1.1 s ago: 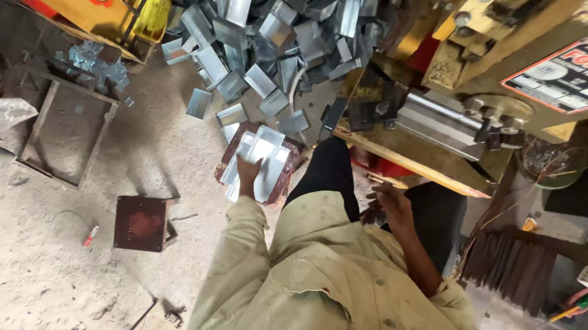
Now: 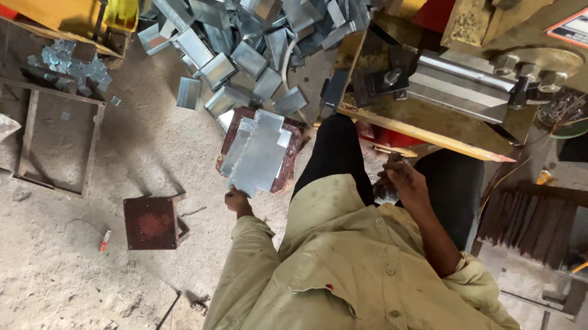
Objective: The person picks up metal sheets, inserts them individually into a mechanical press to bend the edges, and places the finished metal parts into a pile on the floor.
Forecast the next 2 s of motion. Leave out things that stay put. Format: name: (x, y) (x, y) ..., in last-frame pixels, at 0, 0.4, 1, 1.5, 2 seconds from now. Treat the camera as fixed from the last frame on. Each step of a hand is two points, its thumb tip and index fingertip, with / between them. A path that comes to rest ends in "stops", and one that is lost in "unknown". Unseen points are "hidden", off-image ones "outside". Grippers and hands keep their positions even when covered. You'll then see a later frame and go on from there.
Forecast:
flat notched metal sheets: (258, 154) (260, 153) (279, 117) (408, 104) (427, 120)
left hand: (228, 177)/(233, 186) (224, 178)/(217, 180) (273, 154)/(274, 142) (418, 181)/(420, 181) (408, 173)/(410, 154)
right hand: (390, 171)/(385, 166) (390, 171)/(385, 167) (392, 169)/(384, 165) (485, 163)/(451, 141) (460, 153)/(461, 135)

